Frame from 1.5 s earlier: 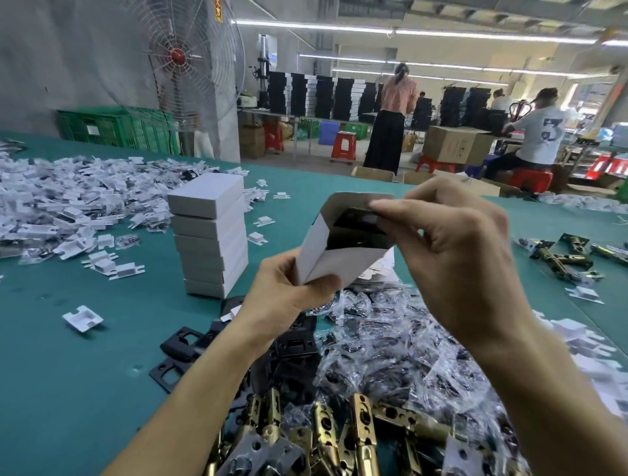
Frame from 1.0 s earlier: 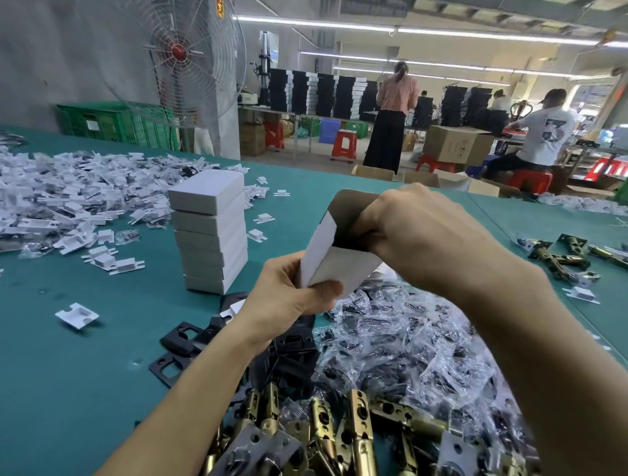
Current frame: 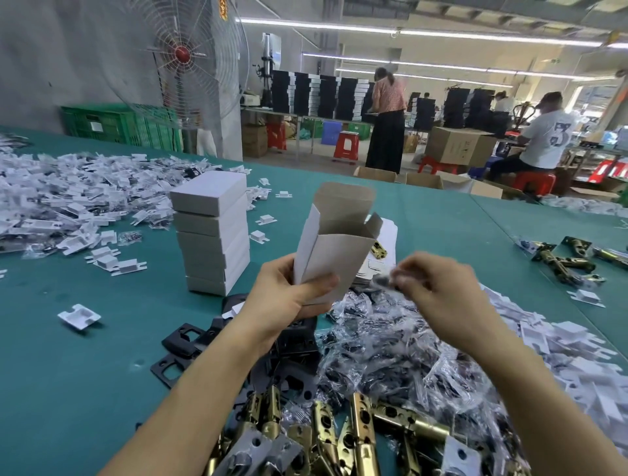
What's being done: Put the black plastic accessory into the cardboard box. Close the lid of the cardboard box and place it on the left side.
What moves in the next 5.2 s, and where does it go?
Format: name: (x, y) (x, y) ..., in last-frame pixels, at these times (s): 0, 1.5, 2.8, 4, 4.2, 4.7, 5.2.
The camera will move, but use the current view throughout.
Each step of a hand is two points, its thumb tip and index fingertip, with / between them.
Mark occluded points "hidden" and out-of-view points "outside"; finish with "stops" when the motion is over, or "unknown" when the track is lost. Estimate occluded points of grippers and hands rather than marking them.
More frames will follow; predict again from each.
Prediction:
white cardboard box: (334, 250) (374, 291) (373, 324) (369, 329) stops
small clear bag of screws: (384, 282) (377, 256) hidden hidden hidden hidden hidden
left hand: (336, 279)/(332, 261) (368, 309)/(374, 290) (367, 310)/(354, 292) (364, 285)/(347, 275) (361, 288)/(350, 280) (363, 286)/(357, 282) (364, 302)/(352, 294)
right hand: (396, 277)/(391, 278) (393, 291)/(385, 263) (393, 287)/(385, 279) (380, 288)/(373, 281) (378, 300)/(376, 287) (387, 290)/(389, 289) (382, 310)/(381, 295)

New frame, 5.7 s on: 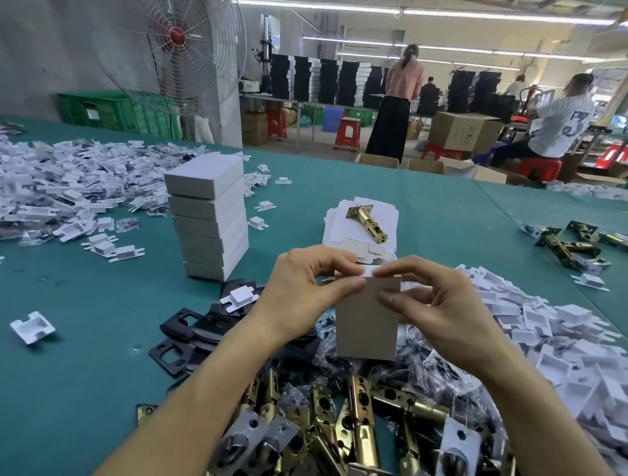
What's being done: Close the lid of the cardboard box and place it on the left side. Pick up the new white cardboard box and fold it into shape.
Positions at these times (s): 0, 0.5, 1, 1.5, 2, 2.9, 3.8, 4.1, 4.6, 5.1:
white cardboard box: (367, 313) (379, 242) (264, 153) (205, 146) (203, 151) (202, 156) stops
golden lock latch: (368, 223) (368, 223) (368, 223) (368, 223) (368, 223) (368, 223) (385, 205) (395, 206) (389, 208) (388, 213)
left hand: (361, 283)/(364, 269) (369, 248)/(348, 215) (243, 157)/(228, 155) (192, 135)/(168, 141) (215, 167)/(149, 132) (222, 176)/(165, 134) (383, 255)/(351, 241) (387, 253)/(356, 242) (378, 246)/(354, 244) (376, 248)/(352, 246)
right hand: (380, 293)/(374, 277) (412, 249)/(418, 238) (369, 268)/(375, 231) (376, 278)/(361, 261) (363, 279)/(356, 268) (370, 285)/(361, 278) (391, 220)/(383, 218) (396, 221)/(397, 215) stops

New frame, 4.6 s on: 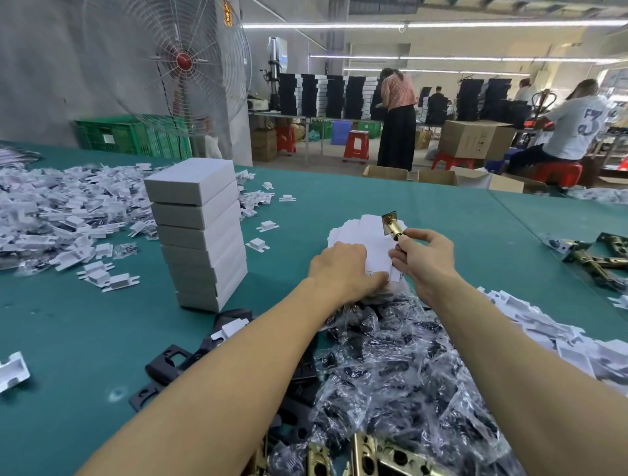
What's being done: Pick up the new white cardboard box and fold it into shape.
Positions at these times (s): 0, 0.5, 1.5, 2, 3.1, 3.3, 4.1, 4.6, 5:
white cardboard box: (367, 242) (364, 243) (365, 238) (346, 227) (283, 201) (326, 190) (366, 291) (337, 332) (334, 337)
golden lock latch: (394, 230) (393, 236) (390, 220) (372, 202) (357, 236) (360, 245) stops
left hand: (385, 271)/(358, 268) (382, 273)/(356, 271) (363, 235)/(353, 253) (331, 230)/(332, 250) (273, 216)/(280, 219) (320, 216)/(324, 188) (380, 357)/(337, 224) (343, 293)/(364, 290) (349, 286)/(354, 270)
right hand: (403, 243)/(404, 236) (401, 245)/(403, 241) (401, 232)/(401, 226) (393, 217)/(388, 210) (372, 253)/(369, 234) (383, 200)/(371, 220) (383, 312)/(363, 293) (360, 325)/(369, 272) (361, 322)/(373, 270)

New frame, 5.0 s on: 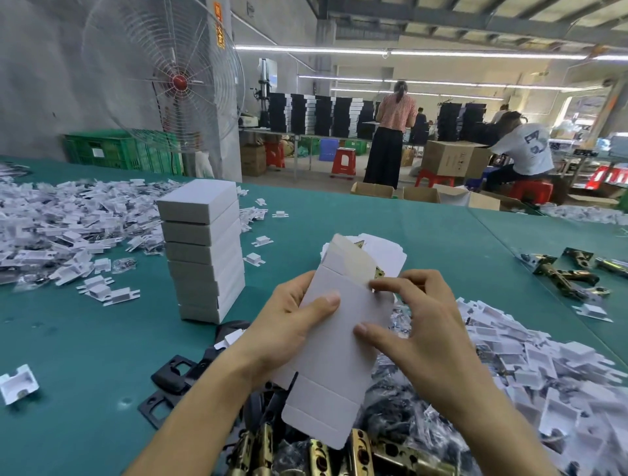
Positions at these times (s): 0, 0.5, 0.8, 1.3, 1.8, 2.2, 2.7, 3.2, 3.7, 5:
white cardboard box: (335, 339) (358, 300) (359, 298) (362, 298) (347, 279) (351, 294) (346, 309) (352, 316) (343, 313) (331, 331)
left hand: (345, 296)/(349, 282) (368, 316)/(340, 249) (394, 353)/(338, 229) (382, 356)/(369, 243) (371, 323)/(343, 258) (362, 335)/(343, 277) (363, 348)/(349, 250) (364, 353)/(361, 262) (369, 337)/(353, 265) (358, 301)/(350, 274)
right hand: (355, 328)/(365, 282) (381, 298)/(384, 300) (361, 301)/(365, 303) (376, 285)/(372, 317) (354, 310)/(340, 277) (396, 276)/(412, 249) (361, 298)/(362, 289) (366, 309)/(366, 297) (373, 311)/(367, 281) (365, 322)/(365, 273)

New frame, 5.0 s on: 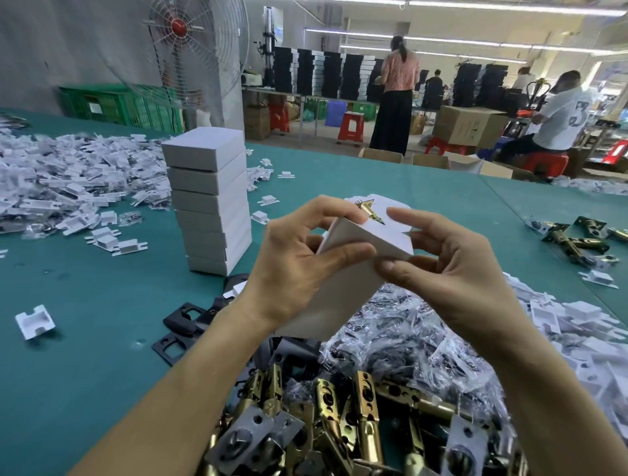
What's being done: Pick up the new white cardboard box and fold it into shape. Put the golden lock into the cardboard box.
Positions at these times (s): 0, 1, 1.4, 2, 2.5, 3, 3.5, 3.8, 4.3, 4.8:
white cardboard box: (343, 275) (340, 216) (330, 210) (309, 213) (304, 202) (306, 207) (325, 208) (319, 206) (307, 206) (356, 244)
golden lock latch: (329, 410) (329, 410) (329, 410) (329, 410) (329, 410) (329, 410) (312, 390) (312, 391) (342, 307) (490, 194)
golden lock latch: (368, 417) (368, 417) (368, 417) (369, 422) (362, 396) (361, 398) (332, 438) (332, 438) (351, 353) (343, 357)
left hand: (373, 245)/(366, 217) (351, 203)/(393, 229) (343, 212)/(309, 210) (358, 231)/(299, 200) (336, 233)/(293, 194) (343, 230)/(289, 203) (335, 226)/(322, 218) (334, 234)/(307, 227) (321, 228)/(291, 226) (359, 280)/(325, 261)
right hand: (377, 268)/(381, 219) (367, 267)/(368, 250) (350, 340)/(361, 332) (342, 394)/(349, 351) (343, 363)/(355, 335) (340, 359)/(353, 347) (295, 386)/(292, 354) (295, 396)/(282, 349) (345, 295)/(338, 264) (481, 187)/(533, 139)

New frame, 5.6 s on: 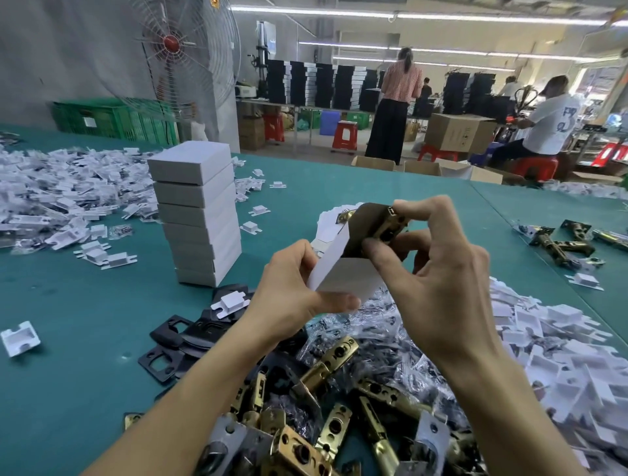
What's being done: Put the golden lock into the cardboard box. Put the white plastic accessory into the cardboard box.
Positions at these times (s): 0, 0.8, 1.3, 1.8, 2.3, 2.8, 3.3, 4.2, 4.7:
white cardboard box: (346, 260) (340, 254) (328, 251) (332, 248) (324, 238) (331, 242) (333, 245) (306, 213) (267, 198)
golden lock latch: (386, 230) hidden hidden hidden (295, 236) hidden hidden hidden hidden
white plastic accessory: hidden hidden hidden hidden (463, 279) (389, 171) (348, 215) hidden hidden
left hand: (364, 305)/(319, 278) (364, 300)/(370, 254) (357, 282)/(353, 257) (363, 291)/(363, 266) (364, 305)/(360, 250) (365, 300)/(354, 239) (366, 296)/(346, 235) (337, 246)/(317, 225) (292, 222)/(277, 211)
right hand: (365, 241)/(394, 217) (364, 261)/(372, 194) (448, 263)/(425, 249) (497, 300)/(463, 281) (486, 293)/(473, 292) (389, 165)/(389, 146) (355, 195)/(357, 204) (371, 192)/(362, 204) (287, 337)/(277, 308)

